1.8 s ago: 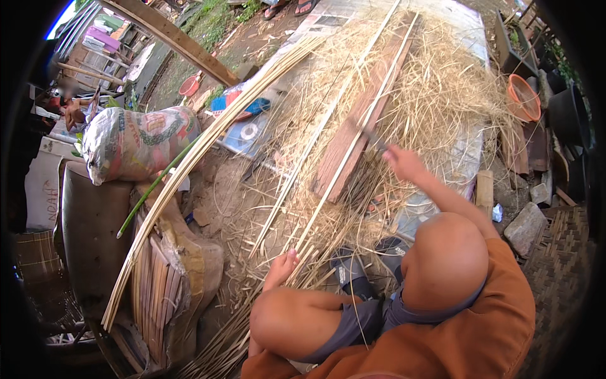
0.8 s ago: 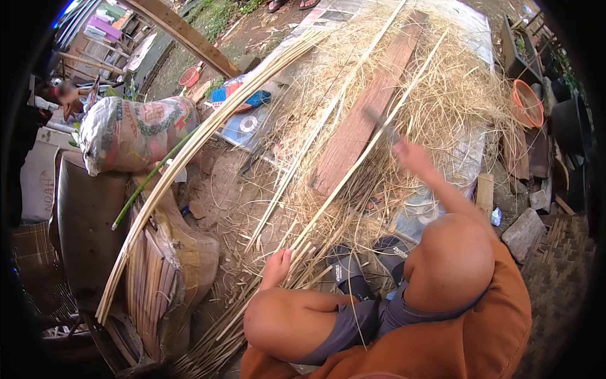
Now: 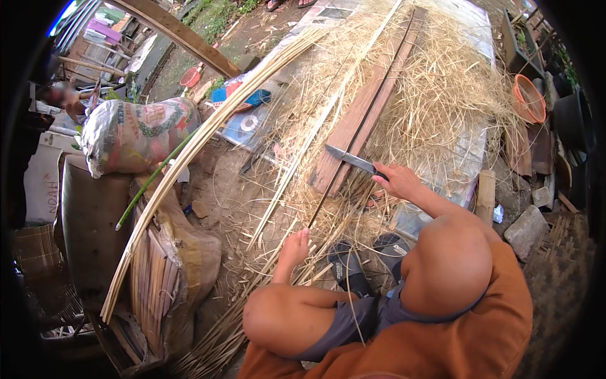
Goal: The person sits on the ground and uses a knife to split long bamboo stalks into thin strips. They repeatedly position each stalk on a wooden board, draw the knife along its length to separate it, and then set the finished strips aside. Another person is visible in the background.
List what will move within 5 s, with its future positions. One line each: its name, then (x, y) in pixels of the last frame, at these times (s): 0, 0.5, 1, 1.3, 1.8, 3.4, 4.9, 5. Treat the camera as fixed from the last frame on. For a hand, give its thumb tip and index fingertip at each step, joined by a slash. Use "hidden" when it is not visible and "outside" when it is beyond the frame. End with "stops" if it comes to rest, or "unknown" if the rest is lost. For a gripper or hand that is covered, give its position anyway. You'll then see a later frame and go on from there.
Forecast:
long knife with dark handle: (360, 163) (411, 96) (354, 160) (381, 120) (358, 169) (331, 216) (355, 167) (338, 179)
thin bamboo strip: (365, 121) (350, 143) (352, 134) (353, 142) (365, 129) (354, 126) (355, 137) (349, 133)
left hand: (305, 230)/(306, 239) (279, 266)/(279, 274) (303, 239)/(297, 246) (286, 266)/(283, 275) (300, 236)/(298, 245) (308, 232)/(305, 234) (306, 233)/(308, 235) (307, 235)/(309, 237)
right hand: (375, 179)/(375, 165) (416, 109)/(420, 109) (374, 172)/(371, 156) (394, 136)/(393, 127) (373, 185)/(373, 170) (371, 182)/(370, 170) (370, 189)/(370, 178) (369, 198)/(368, 188)

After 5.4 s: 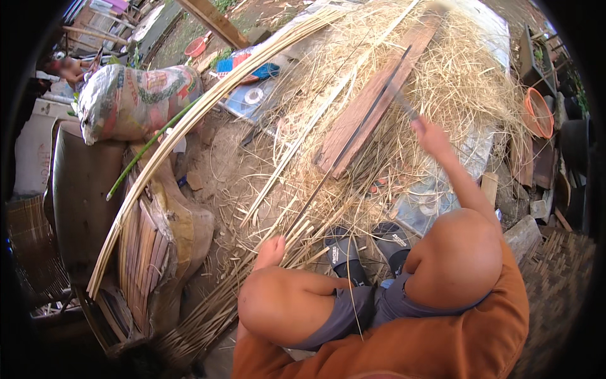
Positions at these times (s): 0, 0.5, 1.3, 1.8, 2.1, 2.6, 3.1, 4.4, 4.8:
long knife with dark handle: (407, 106) (432, 89) (382, 124) (381, 126) (384, 120) (393, 109) (412, 103) (404, 111) (400, 107)
thin bamboo strip: (344, 152) (356, 139) (347, 149) (345, 150) (337, 154) (335, 172) (337, 162) stops
left hand: (288, 232)/(285, 240) (299, 221)/(295, 228) (283, 233)/(281, 249) (301, 217)/(302, 229) (293, 228)/(293, 238) (291, 231)/(289, 241) (301, 217)/(298, 223) (305, 208)/(299, 214) (303, 211)/(300, 220)
right hand: (415, 126)/(418, 123) (434, 113)/(437, 114) (390, 147)/(393, 134) (387, 152)/(387, 142) (392, 144)/(391, 135) (406, 126)/(409, 121) (409, 128)/(411, 120) (405, 135)/(406, 127) (403, 132)/(405, 128)

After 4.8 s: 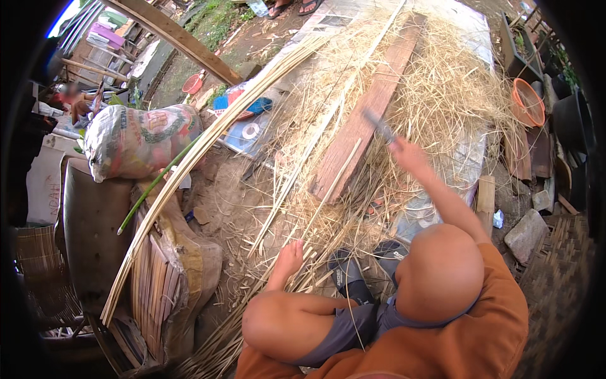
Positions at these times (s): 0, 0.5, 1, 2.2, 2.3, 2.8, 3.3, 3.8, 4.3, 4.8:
long knife with dark handle: (383, 129) (394, 126) (384, 132) (410, 218) (414, 215) (414, 221) (453, 210) (483, 199) (507, 190) (403, 157)
handful of bamboo shavings: hidden hidden hidden hidden hidden (252, 216) (341, 213) (317, 189) (410, 94) hidden
left hand: (301, 240)/(299, 248) (302, 239)/(301, 245) (297, 243)/(299, 256) (310, 207)/(287, 203) (302, 204)/(286, 201) (252, 208)/(249, 198) (353, 220)/(341, 205) (329, 191)/(322, 190) (423, 92)/(404, 68) (304, 134)/(289, 120)
right hand: (388, 153)/(391, 148) (392, 147)/(394, 139) (394, 148)/(397, 144) (448, 184)/(447, 175) (455, 173)/(454, 164) (425, 283)/(422, 267) (420, 259)/(419, 250) (437, 221)/(437, 212) (492, 218)/(487, 203) (413, 167)/(415, 164)

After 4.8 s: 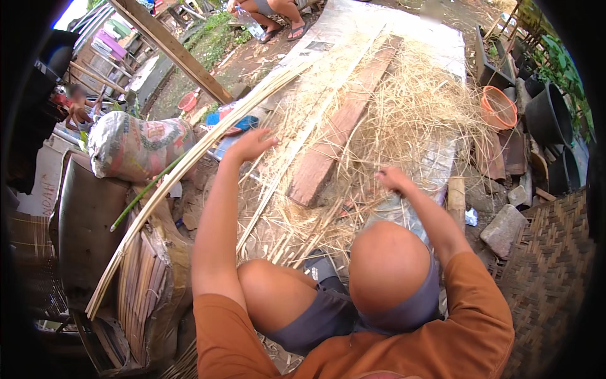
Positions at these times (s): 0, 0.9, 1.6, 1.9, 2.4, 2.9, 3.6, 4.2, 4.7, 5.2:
long knife with dark handle: (374, 165) (399, 177) (350, 161) (348, 180) (343, 185) (350, 185) (337, 194) (327, 222) (305, 232) (328, 170)
bamboo strip with dark back: (307, 131) (307, 131) (307, 131) (307, 131) (300, 125) (226, 100) (257, 81) (357, 146) (354, 155) (331, 143)
heap of bamboo shavings: (415, 118) (445, 135) (436, 113) stops
left hand: (282, 141)/(271, 131) (232, 179)/(229, 177) (221, 211)/(219, 210) (246, 212)/(245, 211) (253, 230)/(253, 227) (203, 175)/(197, 176) (233, 153)/(233, 158) (344, 154)/(333, 153) (359, 168)/(354, 167) (339, 136)/(340, 140)
right hand: (384, 173)/(387, 171) (402, 191)/(397, 191) (353, 173)/(350, 177) (356, 195)/(355, 200) (350, 199)/(349, 204) (356, 202)/(354, 202) (346, 220)/(346, 210) (336, 235)/(332, 235) (337, 254)/(333, 250) (346, 200)/(346, 199)

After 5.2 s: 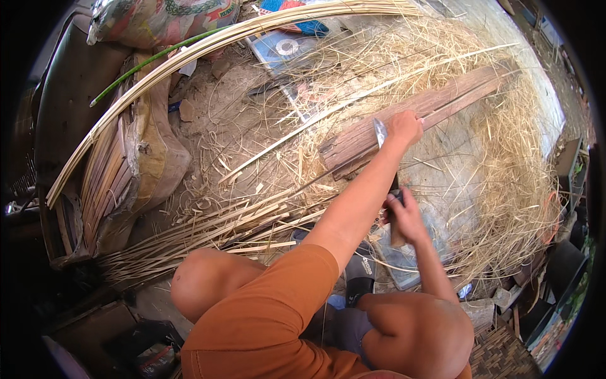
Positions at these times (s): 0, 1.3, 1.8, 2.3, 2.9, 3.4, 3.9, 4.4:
long knife with dark handle: (386, 152) (385, 144) (305, 209) (377, 150) (373, 182) (373, 175) (376, 174) (392, 183)
bamboo strip with dark back: (409, 124) (419, 125) (416, 122) (410, 123) (437, 117) (437, 117) (437, 117) (435, 122)
left hand: (420, 120)/(416, 123) (434, 120)/(429, 123) (438, 117)/(427, 125) (437, 118)/(428, 123) (393, 114)/(387, 111) (257, 144)/(249, 144) (215, 157)/(213, 158) (301, 189)/(299, 192)
right hand: (385, 201)/(384, 197) (363, 212)/(363, 203) (345, 245)/(343, 233) (359, 224)/(360, 208) (370, 207)/(368, 207) (374, 206)/(378, 203) (377, 204)/(384, 200) (402, 216)/(407, 193)

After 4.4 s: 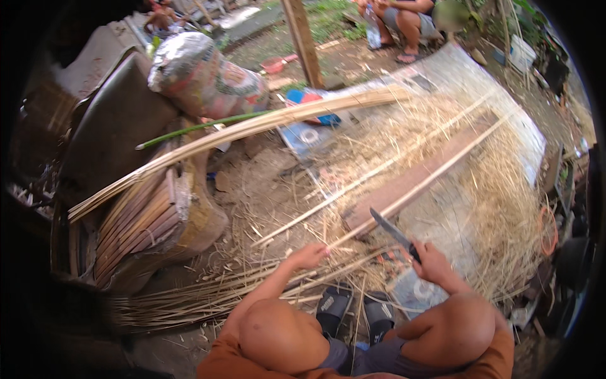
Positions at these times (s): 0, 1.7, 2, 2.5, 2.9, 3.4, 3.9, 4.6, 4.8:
long knife with dark handle: (398, 237) (465, 198) (355, 239) (394, 218) (352, 246) (408, 207) (427, 202) (355, 239) (438, 193)
bamboo strip with dark back: (424, 184) (421, 188) (412, 186) (413, 193) (411, 184) (416, 187) (405, 189) (412, 187) (418, 187)
left hand: (325, 251)/(321, 256) (311, 256)/(302, 261) (313, 251)/(305, 261) (315, 255)/(306, 257) (307, 259)/(300, 270) (313, 254)/(308, 266) (297, 260)/(291, 267) (301, 258)/(294, 266) (283, 264)/(276, 270)
right hand: (409, 261)/(410, 242) (425, 217)/(426, 217) (386, 248)/(392, 236) (407, 238)/(410, 233) (381, 248)/(385, 243) (403, 233)/(406, 227) (433, 218)/(435, 218) (380, 254)/(382, 244) (433, 215)/(436, 214)

